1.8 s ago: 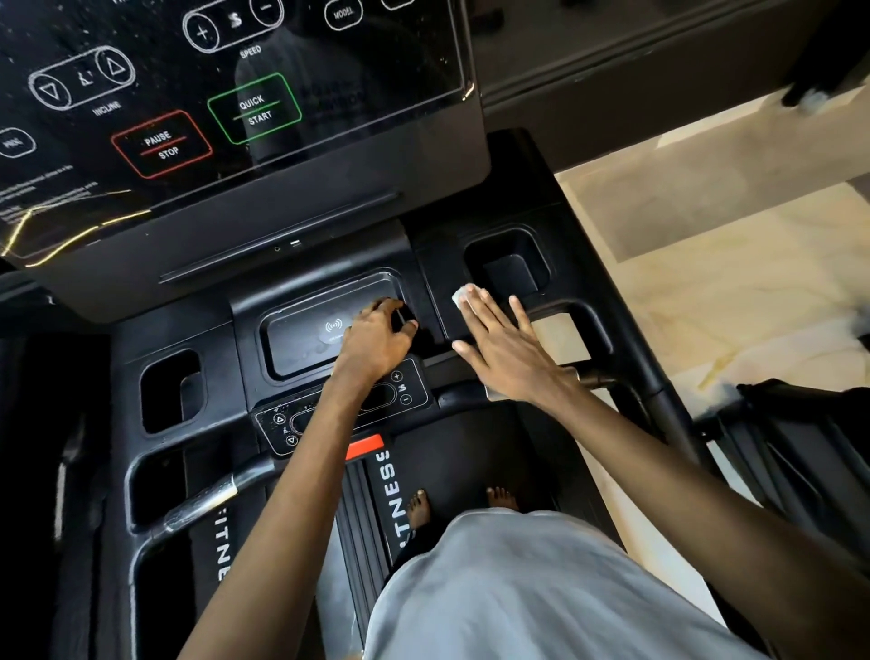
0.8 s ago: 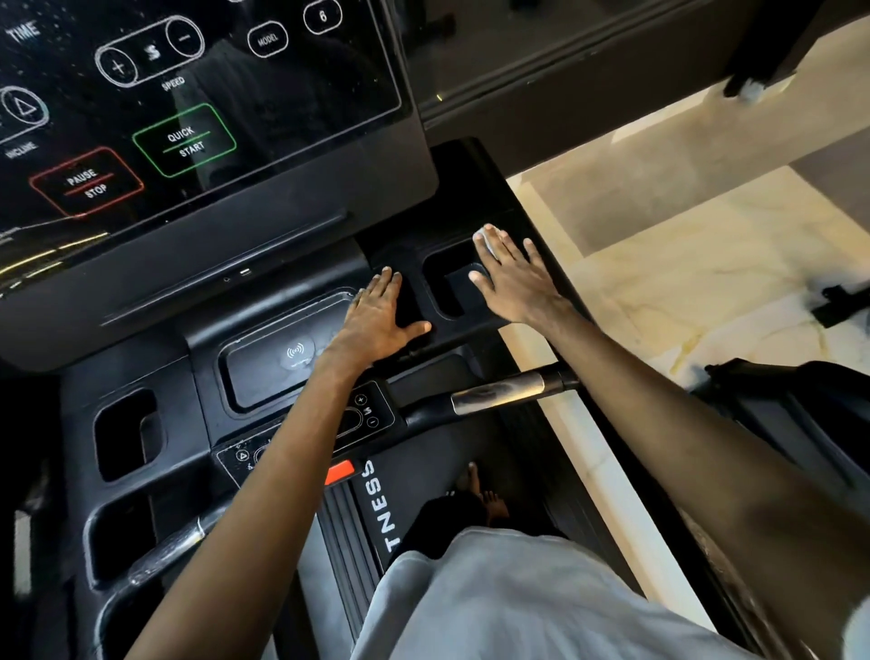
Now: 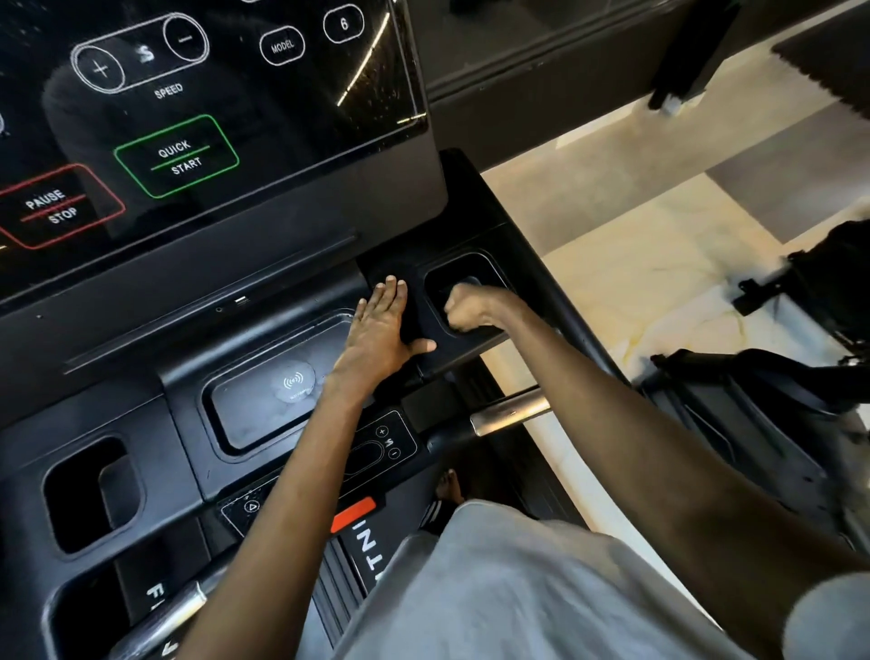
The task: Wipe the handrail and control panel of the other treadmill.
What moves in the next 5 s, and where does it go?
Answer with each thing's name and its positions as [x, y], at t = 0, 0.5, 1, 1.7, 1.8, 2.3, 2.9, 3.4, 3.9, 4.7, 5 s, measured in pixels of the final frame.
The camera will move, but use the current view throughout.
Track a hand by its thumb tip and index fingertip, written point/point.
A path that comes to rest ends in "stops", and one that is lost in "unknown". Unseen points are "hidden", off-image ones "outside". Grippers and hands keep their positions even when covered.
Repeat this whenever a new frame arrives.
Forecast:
small white wipe: [470, 283] [466, 269] [489, 266] [518, 261] [516, 247] [540, 265] [570, 327] [566, 340] [582, 341] [607, 365] [616, 362]
left hand: [432, 341]/[396, 277] [432, 340]/[396, 275] [433, 341]/[396, 277] [468, 335]/[459, 287] [479, 332]/[470, 289] [502, 343]/[495, 298] [512, 336]/[502, 307] [514, 336]/[505, 296] [513, 335]/[509, 281] [536, 340]/[544, 298] [565, 397]/[555, 366]
right hand: [459, 318]/[452, 320] [461, 281]/[467, 273] [460, 321]/[463, 332] [512, 291]/[516, 260] [496, 279]/[508, 246] [527, 289]/[535, 262] [570, 360]/[569, 324] [576, 380]/[567, 349] [576, 381]/[582, 341] [607, 398]/[609, 365] [612, 389]/[619, 359]

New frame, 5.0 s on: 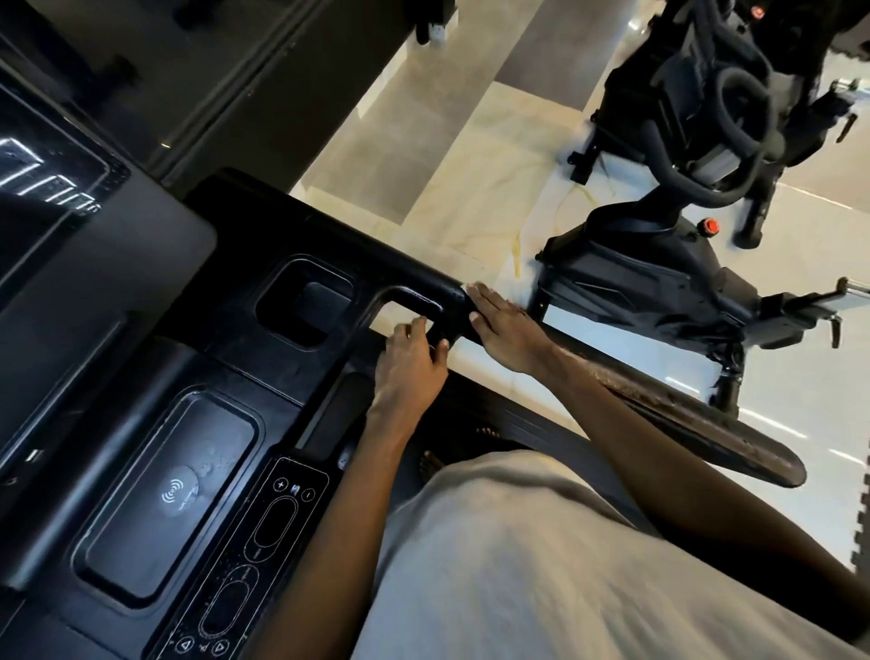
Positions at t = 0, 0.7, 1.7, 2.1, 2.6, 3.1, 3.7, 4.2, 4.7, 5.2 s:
small white wipe: [469, 288] [509, 311] [532, 309] [524, 301] [520, 299] [517, 298] [544, 310] [551, 336] [569, 351] [645, 375]
left hand: [443, 344]/[422, 322] [453, 349]/[426, 332] [491, 329]/[463, 299] [488, 324]/[458, 296] [487, 303]/[453, 282] [478, 298]/[445, 285] [482, 296]/[447, 281] [486, 299]/[449, 278] [485, 308]/[455, 282] [527, 364]/[528, 331]
right hand: [477, 313]/[472, 284] [521, 343]/[509, 308] [533, 343]/[528, 309] [522, 326]/[518, 304] [501, 294]/[494, 290] [513, 299]/[507, 305] [549, 344]/[539, 314] [563, 389]/[554, 344] [566, 402]/[568, 355] [618, 398]/[641, 374]

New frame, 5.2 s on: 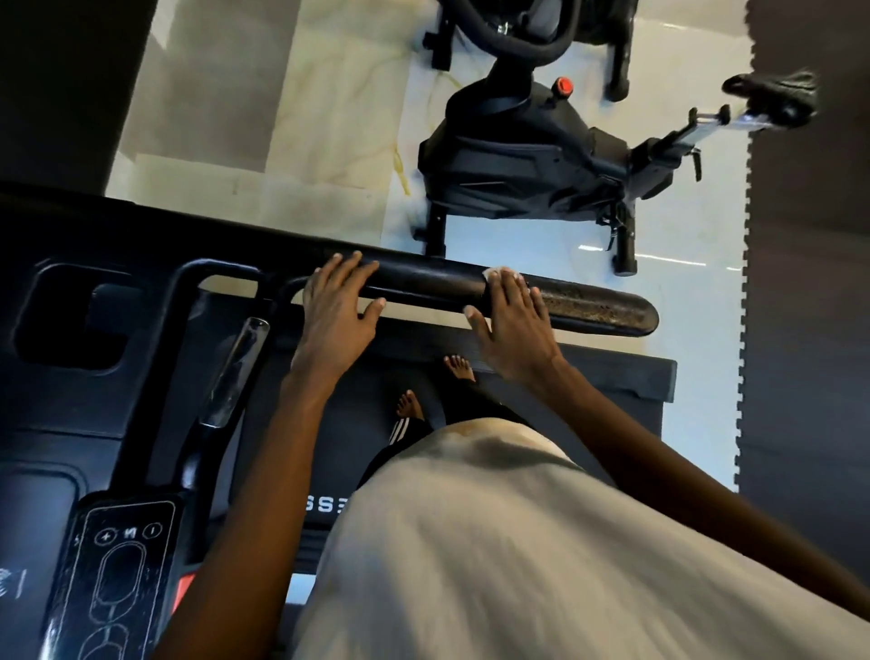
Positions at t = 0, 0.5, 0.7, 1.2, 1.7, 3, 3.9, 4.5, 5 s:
small white wipe: [495, 275] [487, 263] [447, 254] [457, 248] [446, 245] [505, 258] [574, 290] [534, 287] [620, 294]
left hand: [378, 301]/[369, 265] [394, 307]/[375, 258] [395, 306]/[382, 256] [410, 307]/[392, 253] [419, 301]/[391, 249] [447, 299]/[423, 253] [465, 310]/[455, 263] [483, 311]/[479, 269] [534, 320]/[536, 277]
right hand: [472, 307]/[494, 274] [468, 294]/[488, 263] [438, 292]/[451, 257] [439, 266]/[454, 258] [440, 271]/[442, 254] [498, 292]/[500, 268] [526, 321]/[564, 294] [511, 321]/[530, 288] [590, 316]/[614, 296]

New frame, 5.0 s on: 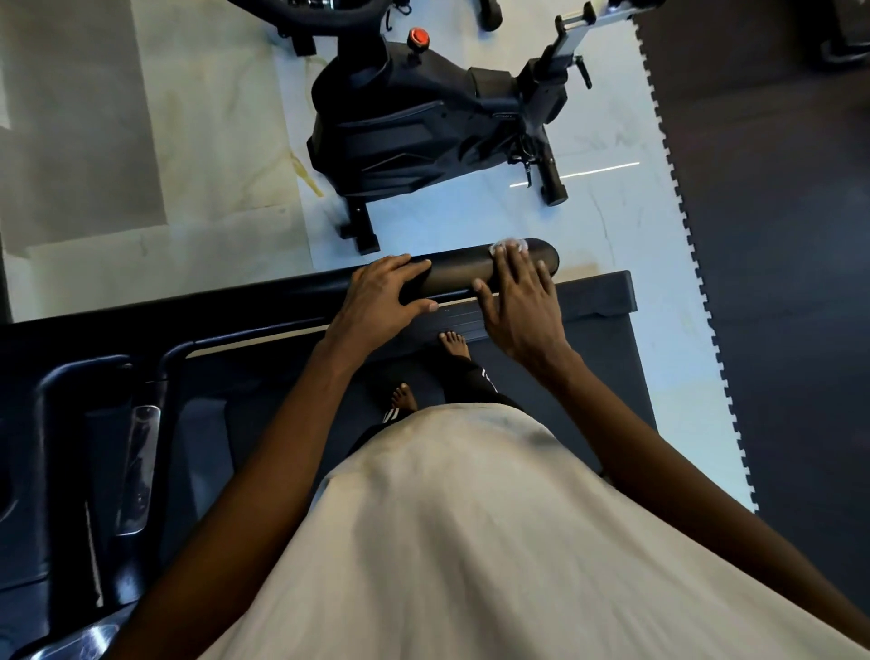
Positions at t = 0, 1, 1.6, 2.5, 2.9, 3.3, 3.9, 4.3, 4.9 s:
small white wipe: [508, 248] [488, 235] [454, 232] [476, 234] [498, 230] [551, 234] [498, 297] [510, 300] [515, 291]
left hand: [434, 303]/[424, 257] [436, 291]/[401, 262] [435, 284]/[385, 260] [437, 284]/[386, 259] [436, 286]/[390, 258] [437, 288]/[403, 259] [424, 290]/[411, 256] [420, 301]/[413, 263] [415, 302]/[407, 265]
right hand: [484, 281]/[507, 250] [493, 262]/[485, 242] [453, 246]/[450, 244] [478, 230]/[493, 254] [510, 222]/[515, 246] [563, 243]/[549, 234] [494, 311]/[488, 307] [503, 304]/[502, 302] [515, 293]/[516, 289]

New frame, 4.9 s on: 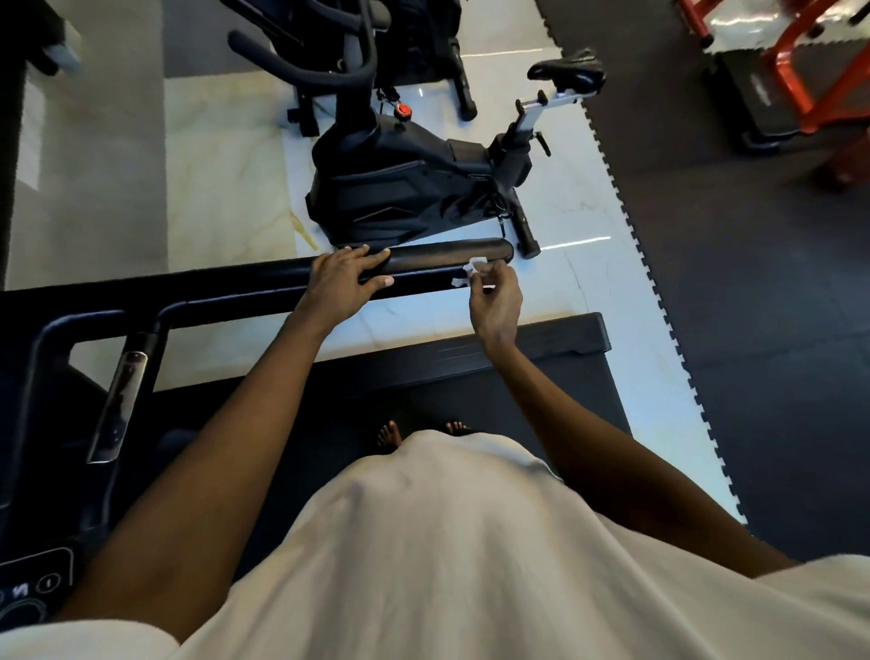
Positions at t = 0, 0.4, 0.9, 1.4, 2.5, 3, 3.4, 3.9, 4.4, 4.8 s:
small white wipe: [474, 269] [461, 272] [443, 273] [445, 281] [384, 280] [370, 291] [354, 297] [331, 299] [285, 304] [258, 294]
left hand: [388, 279]/[382, 251] [384, 281]/[364, 257] [361, 301]/[338, 267] [329, 322]/[306, 278] [299, 329]/[282, 280] [298, 337]/[274, 288] [226, 371]/[182, 336] [164, 398]/[121, 354] [146, 386]/[103, 395] [146, 387]/[109, 395]
right hand: [475, 270]/[475, 269] [473, 276]/[462, 272] [479, 284]/[446, 281] [482, 294]/[441, 286] [431, 303]/[389, 284] [415, 297]/[369, 293] [402, 310]/[354, 302] [377, 304]/[325, 301] [333, 322]/[279, 293] [304, 300]/[266, 311]

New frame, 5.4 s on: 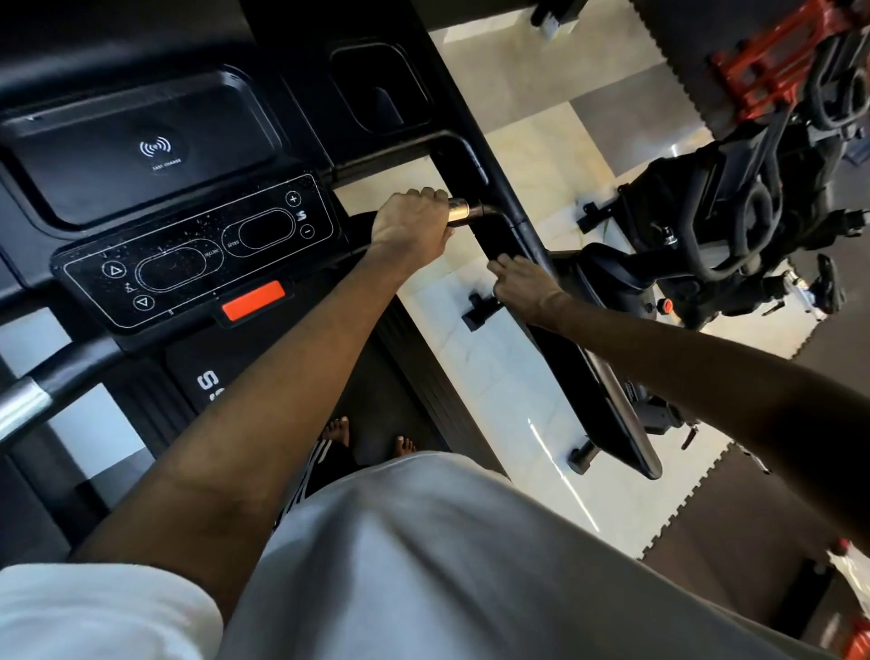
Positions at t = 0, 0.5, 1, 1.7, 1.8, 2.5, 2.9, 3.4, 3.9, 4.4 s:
small white wipe: [495, 269] [508, 269] [506, 200] [480, 205] [486, 208] [451, 214] [407, 218] [410, 213] [401, 215] [473, 220]
left hand: [447, 224]/[431, 200] [447, 226]/[430, 202] [442, 226]/[427, 199] [400, 233]/[393, 192] [400, 234]/[390, 194] [381, 242]/[357, 203] [370, 248]/[339, 178] [364, 249]/[330, 189] [355, 253]/[324, 159] [340, 257]/[302, 143]
right hand: [516, 292]/[508, 287] [530, 274]/[515, 265] [519, 212]/[511, 203] [485, 217]/[480, 209] [491, 218]/[489, 208] [463, 221]/[456, 198] [432, 220]/[413, 201] [422, 220]/[409, 200] [416, 229]/[406, 205] [466, 222]/[467, 215]

